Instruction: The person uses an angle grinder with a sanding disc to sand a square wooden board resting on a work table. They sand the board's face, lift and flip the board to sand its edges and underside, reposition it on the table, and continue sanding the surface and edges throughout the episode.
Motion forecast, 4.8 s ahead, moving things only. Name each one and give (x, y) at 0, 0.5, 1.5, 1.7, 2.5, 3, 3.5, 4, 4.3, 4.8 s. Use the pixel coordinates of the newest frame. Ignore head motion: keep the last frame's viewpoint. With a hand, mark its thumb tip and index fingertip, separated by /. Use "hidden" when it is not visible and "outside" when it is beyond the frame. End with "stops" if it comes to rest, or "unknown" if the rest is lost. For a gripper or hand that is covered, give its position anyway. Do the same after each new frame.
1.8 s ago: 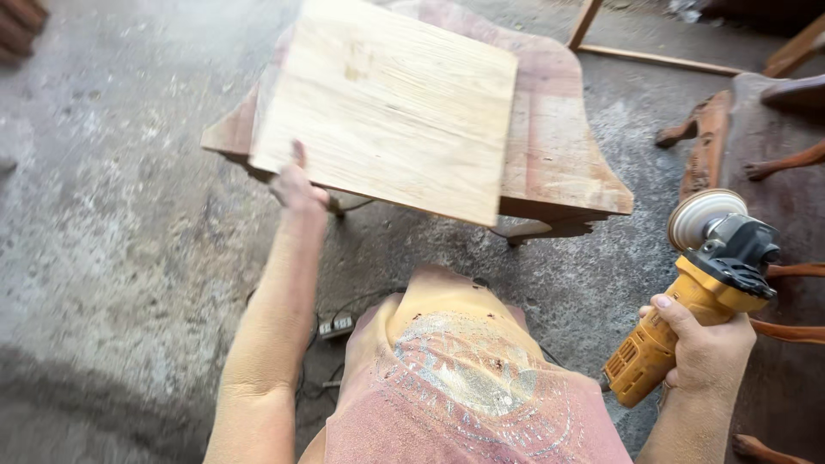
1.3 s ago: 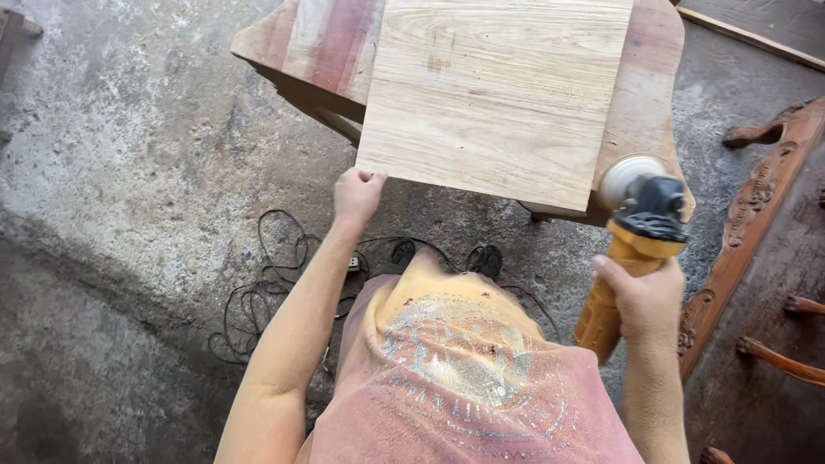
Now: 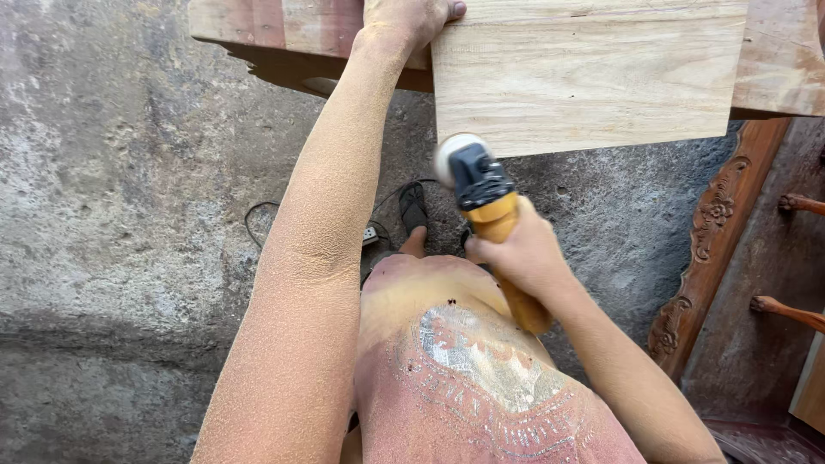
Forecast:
square light wooden board: (590, 36) (591, 36) (583, 30) (585, 23) outside (587, 21) (595, 30) (589, 37) (579, 39) (590, 15)
yellow angle grinder with sanding disc: (495, 226) (490, 222) (678, 258) (698, 271) (751, 284) (553, 221) (546, 219) (549, 219) (648, 227) (607, 201)
left hand: (462, 4)/(441, 9) (460, 4)/(443, 14) (466, 155)/(439, 120) (447, 147)/(434, 114) (424, 127)/(411, 92) (457, 18)/(427, 1) (478, 17)/(451, 20) (475, 27)/(440, 22) (464, 32)/(425, 4) (496, 122)/(475, 47)
right hand: (474, 244)/(499, 210) (471, 242)/(495, 207) (641, 256)/(673, 231) (665, 266)/(695, 246) (728, 279)/(757, 260) (525, 238)/(547, 205) (509, 233)/(536, 201) (518, 230)/(544, 203) (618, 226)/(639, 206) (580, 201)/(601, 185)

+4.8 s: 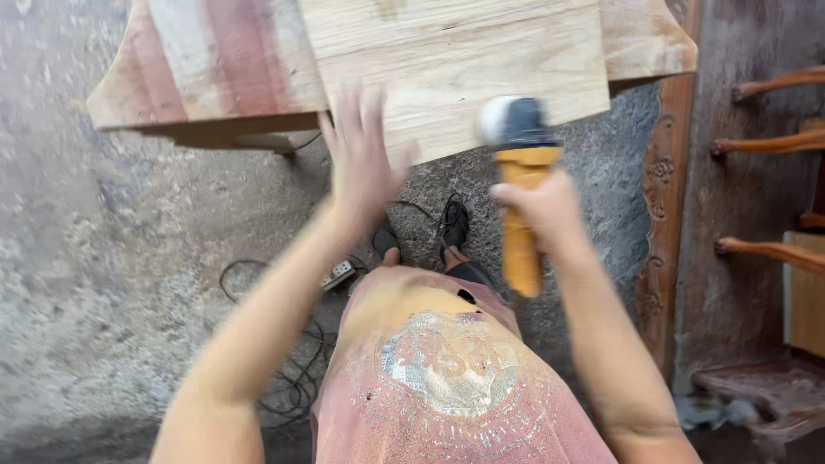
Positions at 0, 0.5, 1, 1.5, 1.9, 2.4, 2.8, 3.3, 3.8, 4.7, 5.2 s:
square light wooden board: (458, 31) (461, 7) (469, 16) stops
yellow angle grinder with sanding disc: (525, 187) (598, 162) (565, 176) (573, 167) (584, 162) (418, 198) (569, 180) (482, 174) (549, 164) (447, 180) (461, 158)
left hand: (409, 140)/(366, 80) (402, 141)/(376, 107) (578, 245)/(536, 166) (577, 240)/(532, 156) (588, 232)/(543, 150) (485, 243)/(411, 203) (597, 244)/(527, 175) (537, 225)/(457, 182) (579, 228)/(506, 162) (498, 233)/(424, 190) (503, 218)/(430, 166)
right hand: (500, 193)/(517, 174) (564, 157)/(577, 144) (534, 165)/(554, 157) (546, 158)/(549, 156) (557, 149)/(559, 149) (397, 204)/(420, 170) (538, 171)/(548, 155) (455, 180)/(471, 154) (520, 157)/(531, 139) (414, 193)/(427, 161) (428, 167)/(437, 142)

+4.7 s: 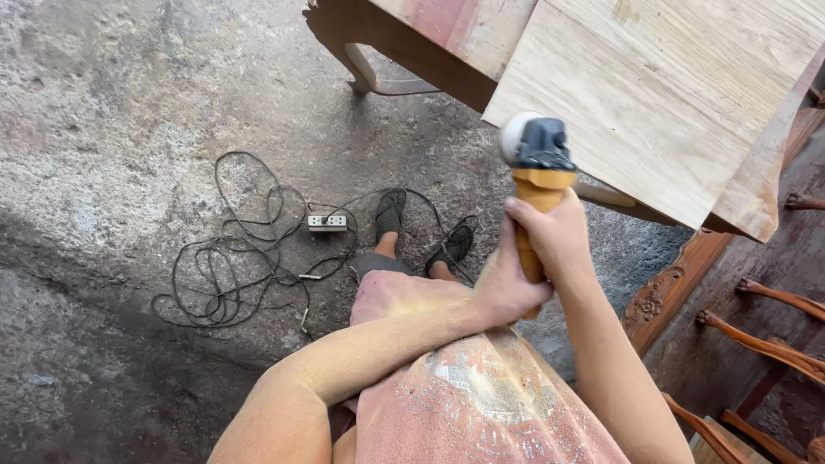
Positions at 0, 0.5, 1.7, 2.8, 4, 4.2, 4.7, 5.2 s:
square light wooden board: (660, 80) (660, 80) (678, 79) (653, 86) (614, 71) stops
yellow angle grinder with sanding disc: (538, 209) (563, 200) (564, 192) (649, 251) (622, 244) (678, 254) (675, 257) (652, 276)
left hand: (552, 280)/(506, 205) (566, 270)/(526, 188) (425, 77)/(492, 109) (478, 98)/(474, 106) (456, 102)/(452, 103) stops
right hand: (507, 201)/(528, 183) (535, 188)/(549, 173) (541, 185)/(560, 173) (636, 232)/(649, 228) (617, 230)/(631, 226) (665, 230)/(667, 230) (663, 235)/(668, 235) (636, 254)/(645, 251)

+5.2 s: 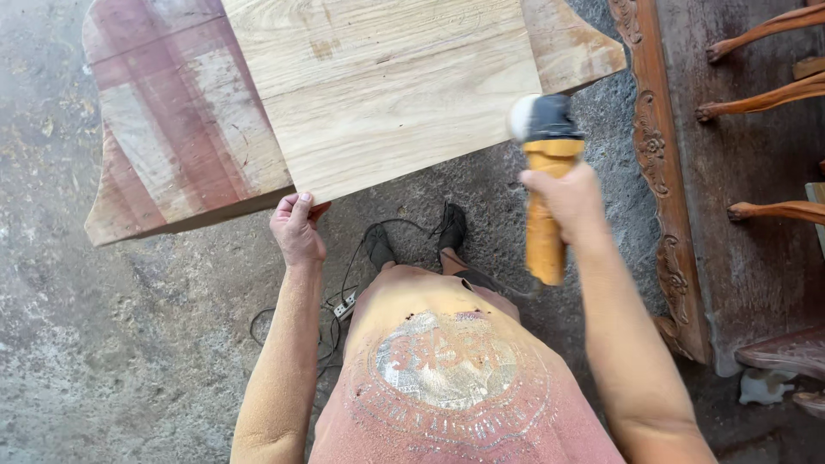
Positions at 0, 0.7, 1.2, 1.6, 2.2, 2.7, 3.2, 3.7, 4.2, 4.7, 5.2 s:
square light wooden board: (383, 64) (398, 62) (402, 63) (405, 43) stops
yellow angle grinder with sanding disc: (549, 180) (414, 181) (552, 137) (358, 169) (526, 111) (351, 162) (508, 112) (341, 132) (498, 98) (434, 107) (414, 92)
left hand: (305, 193)/(306, 195) (322, 193)/(326, 186) (326, 193)/(329, 186) (335, 186)/(335, 174) (335, 191)/(335, 181) (338, 177)/(342, 175) (340, 182)/(341, 177) (341, 177)/(343, 174) (339, 186)/(340, 180) stops
right hand: (517, 179)/(530, 164) (393, 197)/(409, 170) (522, 133)/(533, 123) (339, 181)/(350, 158) (498, 110)/(511, 94) (331, 173)/(342, 152) (480, 109)/(494, 95) (322, 143)/(335, 118) (472, 97)/(486, 83) (409, 110)/(424, 91) (387, 102)/(400, 82)

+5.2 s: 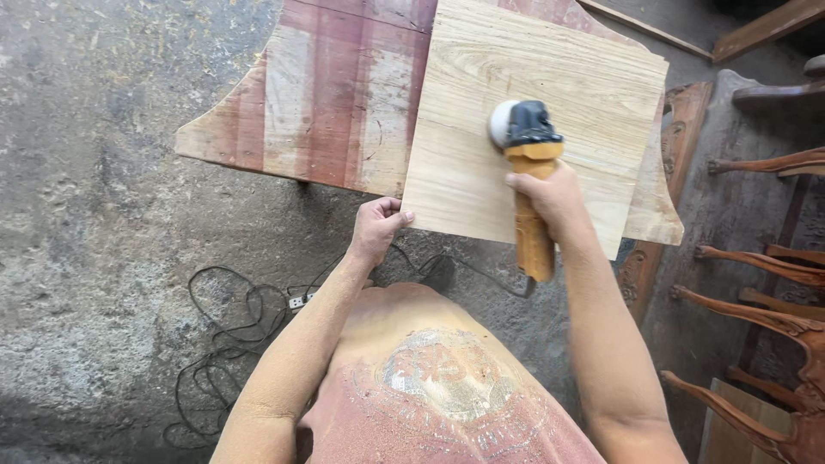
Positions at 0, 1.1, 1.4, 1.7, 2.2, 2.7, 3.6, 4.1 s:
yellow angle grinder with sanding disc: (532, 183) (477, 151) (595, 180) (592, 195) (573, 201) (580, 207) (561, 210) (578, 215)
left hand: (412, 212)/(413, 207) (417, 206)/(417, 203) (402, 204)/(402, 200) (462, 230)/(438, 183) (555, 260)/(541, 181) (562, 265)/(552, 193) (562, 274)/(548, 201) (564, 276)/(553, 206)
right hand: (509, 179)/(522, 167) (459, 151)/(473, 140) (577, 169)/(584, 165) (579, 179)/(579, 182) (556, 183)/(553, 189) (564, 189)/(564, 196) (558, 195)/(559, 200) (562, 201)/(564, 203)

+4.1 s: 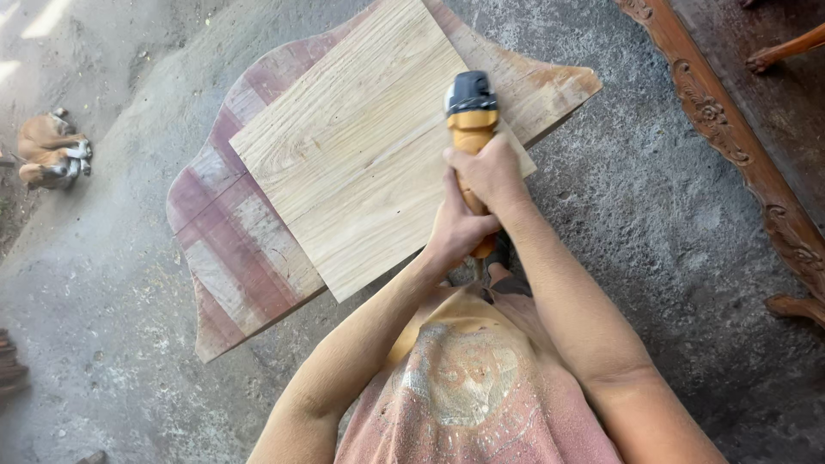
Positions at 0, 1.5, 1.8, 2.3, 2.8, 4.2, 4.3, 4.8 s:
yellow angle grinder with sanding disc: (474, 157) (464, 162) (432, 162) (380, 186) (391, 183) (351, 171) (320, 186) (448, 107)
left hand: (502, 222)/(452, 168) (496, 222)/(446, 165) (480, 209)/(419, 161) (427, 227)/(364, 198) (440, 205)/(369, 196) (397, 185)/(336, 189) (371, 195)/(323, 208) (493, 142)/(419, 127)
right hand: (449, 162)/(461, 155) (439, 163)/(455, 158) (416, 161)/(433, 154) (357, 194)/(369, 183) (372, 193)/(378, 173) (333, 182)/(339, 164) (308, 201)/(314, 176) (420, 117)/(430, 105)

